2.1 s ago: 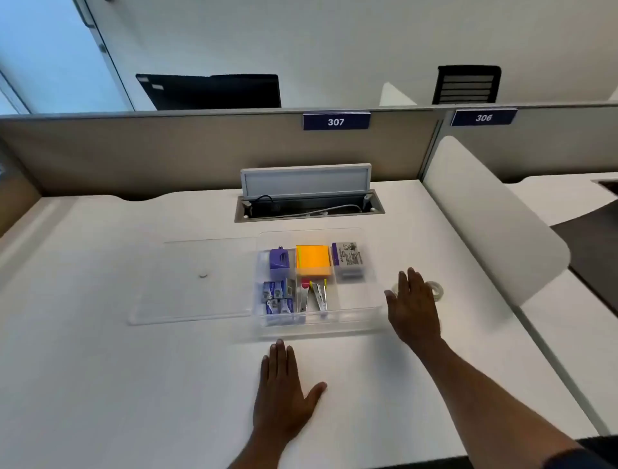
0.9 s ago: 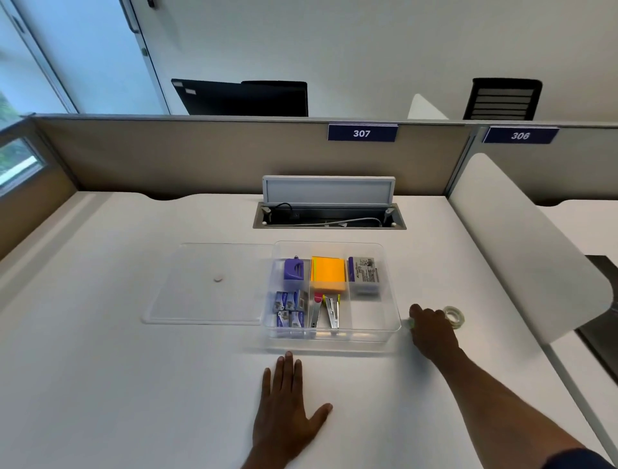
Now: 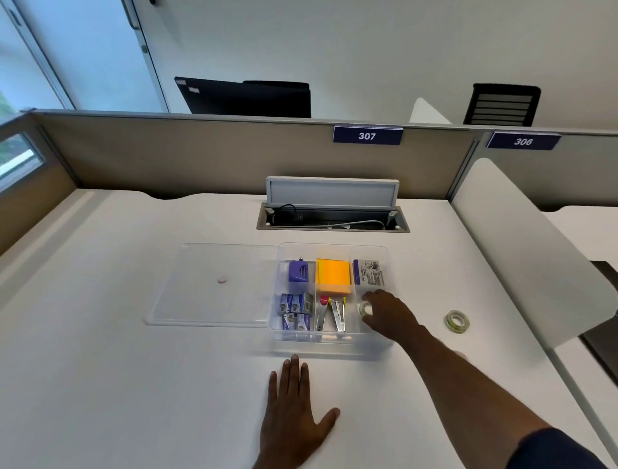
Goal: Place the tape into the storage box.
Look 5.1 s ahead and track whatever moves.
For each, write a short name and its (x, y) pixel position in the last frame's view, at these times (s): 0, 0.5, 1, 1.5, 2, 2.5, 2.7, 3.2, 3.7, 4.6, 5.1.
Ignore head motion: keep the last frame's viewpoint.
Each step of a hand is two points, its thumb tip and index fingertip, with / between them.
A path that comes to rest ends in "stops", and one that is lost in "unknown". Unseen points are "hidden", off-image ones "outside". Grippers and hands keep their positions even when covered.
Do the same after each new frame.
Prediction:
small clear tape roll: (433, 348) (433, 348) (433, 348) (424, 320) (415, 295) (398, 308) (392, 312) (377, 323) stops
small clear tape roll: (457, 321) (457, 321) (457, 321) (457, 321) (457, 321) (457, 321) (457, 321) (457, 321) hidden hidden (389, 287)
right hand: (362, 313)/(363, 298) (359, 312)/(360, 294) (423, 294)/(425, 279) (429, 349)/(421, 333) (416, 304)/(415, 287) (379, 308)/(373, 289) (380, 309)/(373, 292) (383, 305)/(377, 292) (439, 331)/(448, 321) (445, 330)/(445, 324) (383, 297)/(386, 280)

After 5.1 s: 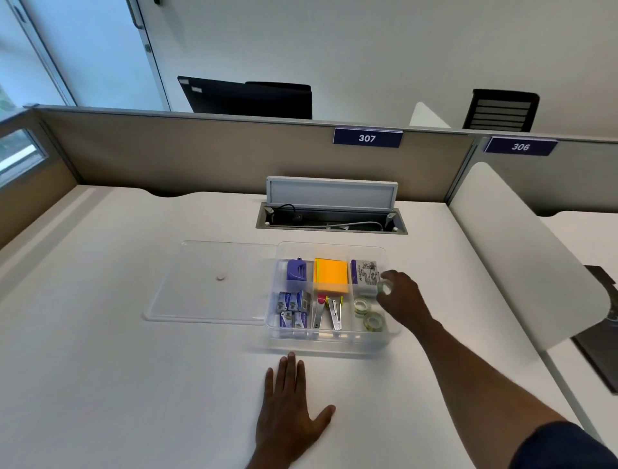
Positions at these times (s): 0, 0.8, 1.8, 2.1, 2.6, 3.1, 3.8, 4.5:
small clear tape roll: (385, 287) (371, 301) (374, 306) (374, 306) hidden hidden hidden hidden
small clear tape roll: hidden hidden hidden (421, 320) (371, 309) (377, 304) (378, 303) (362, 304)
right hand: (380, 297)/(383, 280) (373, 306)/(369, 291) (449, 361)/(450, 358) (424, 327)/(424, 317) (376, 321)/(369, 297) (386, 312)/(378, 295) (382, 302)/(379, 292) (369, 304)/(365, 296)

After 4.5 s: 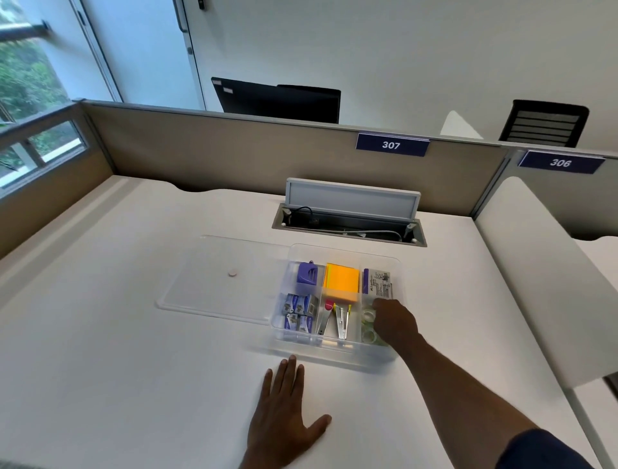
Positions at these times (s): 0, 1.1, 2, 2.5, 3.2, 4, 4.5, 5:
left hand: (328, 419)/(301, 373) (329, 415)/(300, 375) (329, 419)/(300, 373) (330, 419)/(300, 376) (329, 415)/(300, 360) (329, 415)/(300, 360) (329, 417)/(302, 370) (329, 418)/(300, 370)
right hand: (377, 315)/(374, 307) (373, 315)/(371, 305) (373, 321)/(381, 312) (364, 328)/(381, 313) (372, 325)/(384, 313) (367, 324)/(380, 318) (359, 338)/(374, 324) (356, 338)/(371, 323)

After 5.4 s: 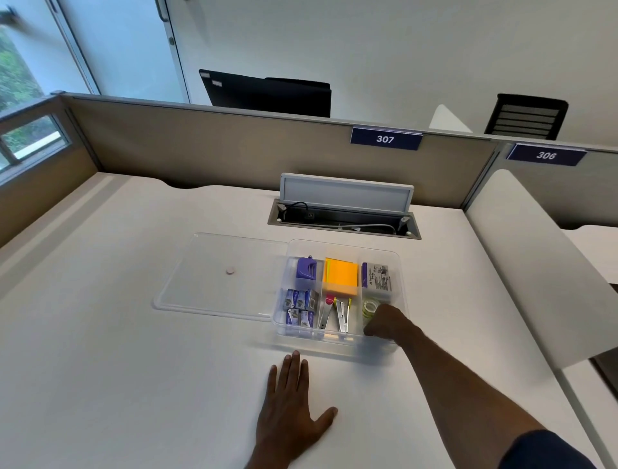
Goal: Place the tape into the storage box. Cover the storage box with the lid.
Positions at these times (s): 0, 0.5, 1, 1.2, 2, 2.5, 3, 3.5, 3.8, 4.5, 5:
clear plastic lid: (227, 275) (227, 275) (227, 275) (227, 275) (227, 275) (225, 272) (229, 273) (215, 266) (219, 208) (318, 256) (343, 285)
left hand: (335, 411)/(304, 369) (335, 413)/(303, 370) (336, 411)/(305, 368) (336, 411)/(304, 370) (237, 327)/(213, 326) (187, 289)/(184, 306) (182, 280)/(180, 303) (163, 260)/(164, 254) (176, 194)/(172, 187) (279, 247)/(263, 237) (278, 288)/(272, 293)
right hand: (364, 333)/(373, 322) (375, 316)/(381, 311) (379, 317)/(376, 312) (384, 309)/(385, 303) (293, 264)/(297, 253) (253, 247)/(260, 242) (252, 239)/(256, 234) (244, 227)/(254, 226) (249, 166)/(252, 195) (366, 239)/(359, 233) (387, 265)/(398, 263)

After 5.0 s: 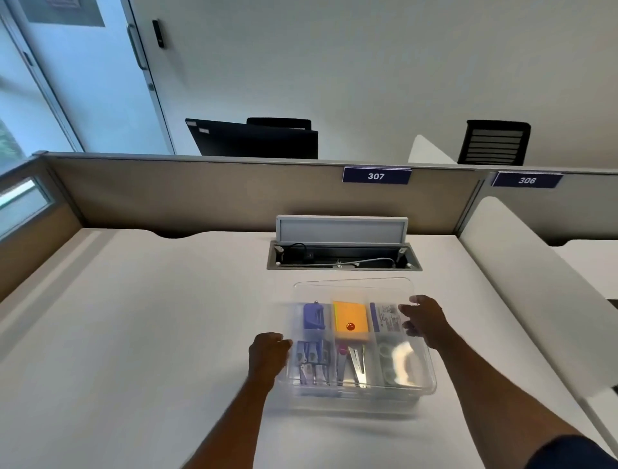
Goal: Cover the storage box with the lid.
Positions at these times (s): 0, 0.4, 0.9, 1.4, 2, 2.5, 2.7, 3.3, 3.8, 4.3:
left hand: (289, 346)/(285, 353) (291, 352)/(290, 347) (290, 345)/(287, 330) (292, 343)/(286, 328) (294, 292)/(296, 302) (295, 289)/(292, 300) (294, 288)/(293, 301) (292, 309)/(293, 324) (291, 343)/(294, 370) (294, 372)/(301, 390)
right hand: (399, 308)/(408, 303) (405, 310)/(414, 308) (411, 320)/(412, 301) (406, 324)/(412, 301) (407, 290)/(404, 292) (403, 289)/(395, 290) (403, 290)/(396, 290) (409, 304)/(406, 320) (418, 344)/(423, 357) (425, 377)/(418, 373)

